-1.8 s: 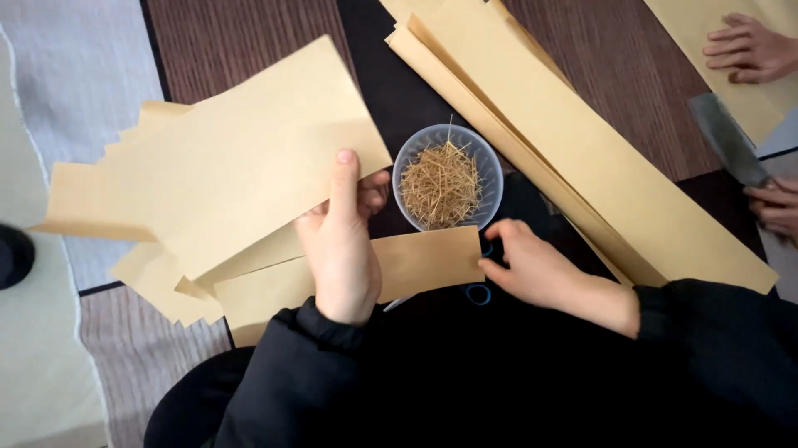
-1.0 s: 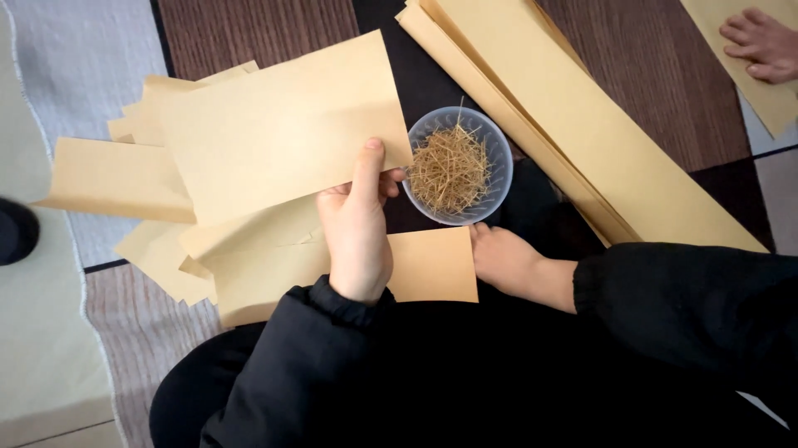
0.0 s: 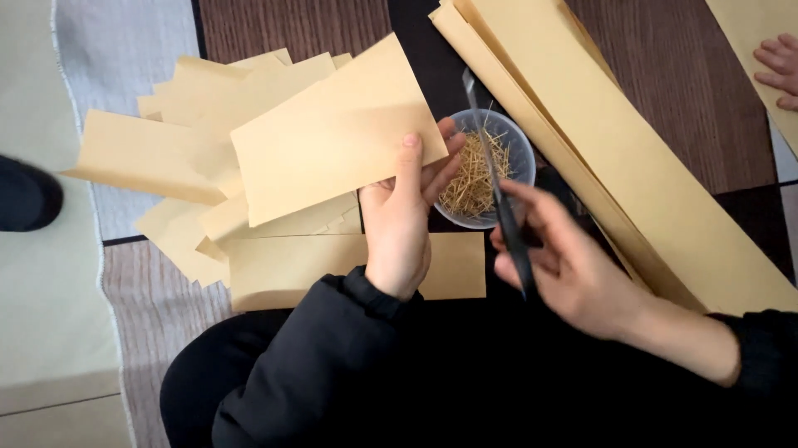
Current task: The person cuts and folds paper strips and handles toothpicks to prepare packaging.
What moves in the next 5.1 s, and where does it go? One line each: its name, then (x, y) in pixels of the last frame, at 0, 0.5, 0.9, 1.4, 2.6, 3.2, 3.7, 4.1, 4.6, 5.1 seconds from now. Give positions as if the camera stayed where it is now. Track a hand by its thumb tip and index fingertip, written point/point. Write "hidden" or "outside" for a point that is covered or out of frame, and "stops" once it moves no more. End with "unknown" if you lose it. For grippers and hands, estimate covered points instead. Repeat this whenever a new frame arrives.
short folded tan paper sheet: (337, 134) (366, 141) (367, 145) (373, 152) (368, 153) (369, 153) (375, 157) (385, 157) stops
left hand: (407, 136)/(433, 120) (440, 151)/(464, 129) (442, 154)/(465, 133) (444, 158)/(471, 140) (443, 158)/(469, 140) (441, 158)/(464, 138) (443, 163)/(464, 143) (453, 165)/(476, 150) stops
right hand: (507, 263)/(508, 186) (495, 287)/(500, 200) (489, 286)/(497, 200) (487, 286)/(501, 198) (488, 282)/(496, 202) (490, 277)/(494, 202) (489, 278)/(499, 201) (492, 275)/(504, 198) stops

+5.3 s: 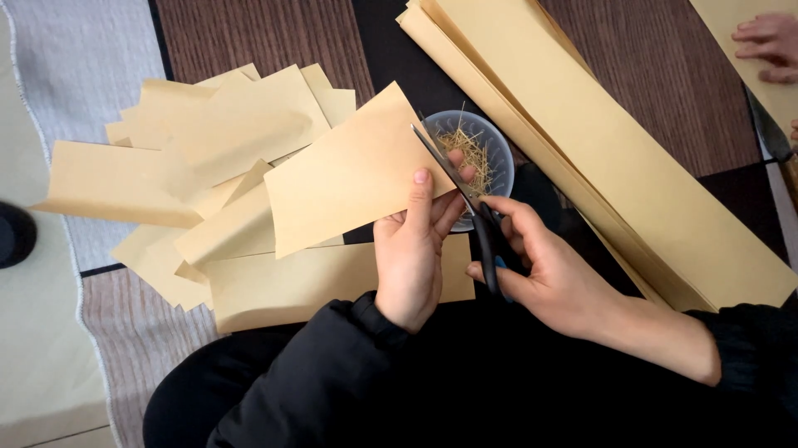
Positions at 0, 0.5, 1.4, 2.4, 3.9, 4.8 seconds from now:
short folded tan paper sheet: (355, 173) (356, 176) (351, 179) (348, 181) (362, 185) (372, 188)
left hand: (419, 174)/(443, 154) (416, 175)/(440, 157) (407, 174)/(432, 152) (406, 176)/(426, 150) (418, 181)/(438, 156) (429, 184)/(450, 162)

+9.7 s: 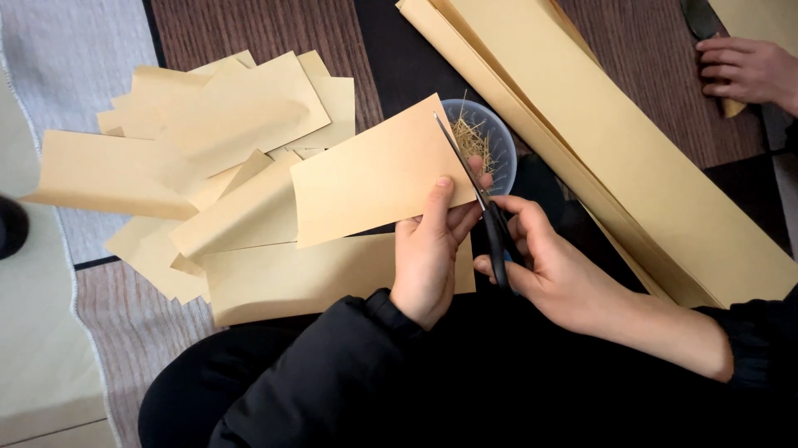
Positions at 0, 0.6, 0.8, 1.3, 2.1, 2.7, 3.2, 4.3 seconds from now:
short folded tan paper sheet: (380, 174) (380, 175) (380, 176) (382, 182) (392, 183) (379, 187) (200, 154) (200, 154)
black and blue scissors: (485, 203) (485, 203) (485, 203) (488, 206) (492, 203) (498, 199) (474, 308) (438, 296)
long tan paper strip: (342, 270) (342, 270) (342, 270) (342, 270) (342, 270) (342, 270) (342, 270) (441, 212)
left hand: (441, 179)/(463, 159) (440, 180)/(462, 159) (440, 180)/(462, 160) (442, 183)/(463, 164) (455, 187)/(476, 173) (434, 185)/(455, 181) (338, 134)/(358, 128) (412, 206)/(414, 198)
right hand: (482, 264)/(490, 205) (494, 260)/(491, 204) (497, 259)/(491, 204) (497, 259)/(489, 204) (486, 254)/(490, 205) (495, 243)/(495, 210) (502, 339)/(465, 285) (496, 270)/(469, 253)

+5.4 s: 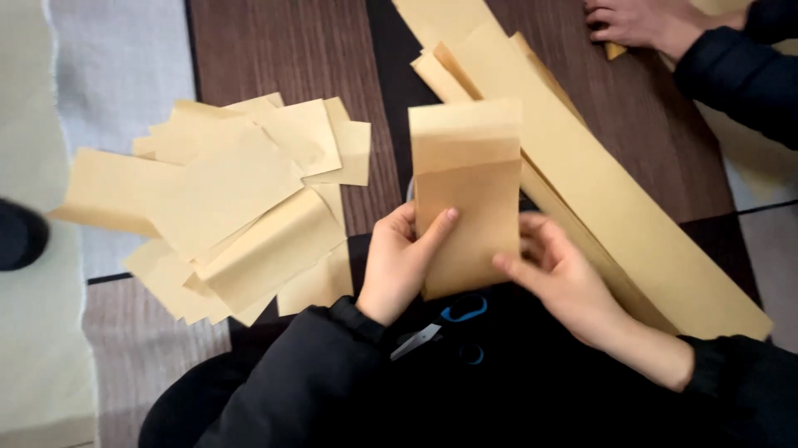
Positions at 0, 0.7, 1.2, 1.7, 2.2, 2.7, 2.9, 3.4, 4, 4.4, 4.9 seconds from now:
long tan paper strip: (466, 212) (497, 277) (488, 280) (487, 284) (486, 288) (493, 302) (506, 288) (492, 207) (455, 234) (447, 233) (472, 236)
left hand: (453, 214)/(459, 208) (482, 240)/(487, 234) (470, 229)/(477, 221) (469, 231)/(478, 230) (466, 232)/(476, 231) (487, 258)/(487, 252) (489, 269)/(486, 260) (403, 217)/(402, 208) (352, 188)/(350, 190) (349, 188)/(345, 205) (382, 182)/(383, 186)
right hand: (503, 262)/(502, 230) (529, 240)/(527, 217) (530, 238)/(530, 215) (533, 237)/(532, 218) (527, 243)/(528, 224) (511, 254)/(509, 239) (535, 240)/(534, 231) (611, 197)/(614, 197) (566, 232)/(572, 233) (568, 240)/(571, 240) (549, 245)/(550, 243)

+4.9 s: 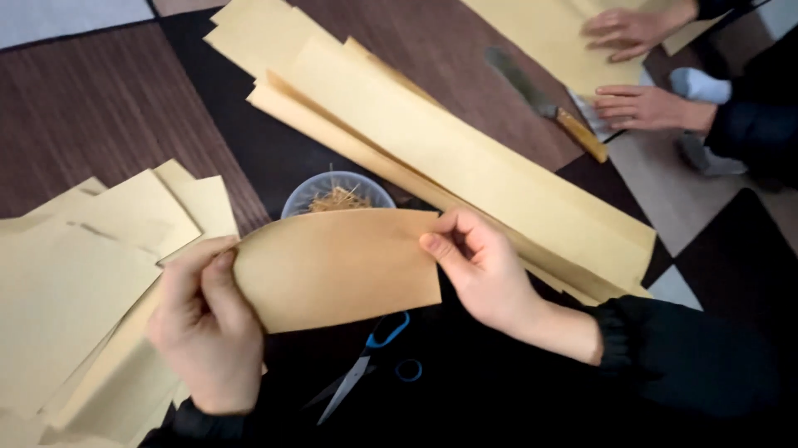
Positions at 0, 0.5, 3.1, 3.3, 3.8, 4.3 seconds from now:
long tan paper strip: (337, 269) (340, 308) (335, 255) (353, 309) (374, 321) (374, 296)
left hand: (216, 248)/(220, 252) (287, 262)/(283, 249) (315, 250)/(313, 248) (333, 282)/(325, 278) (341, 309)/(332, 307) (257, 283)/(254, 278)
right hand: (428, 241)/(430, 239) (414, 261)/(421, 225) unknown

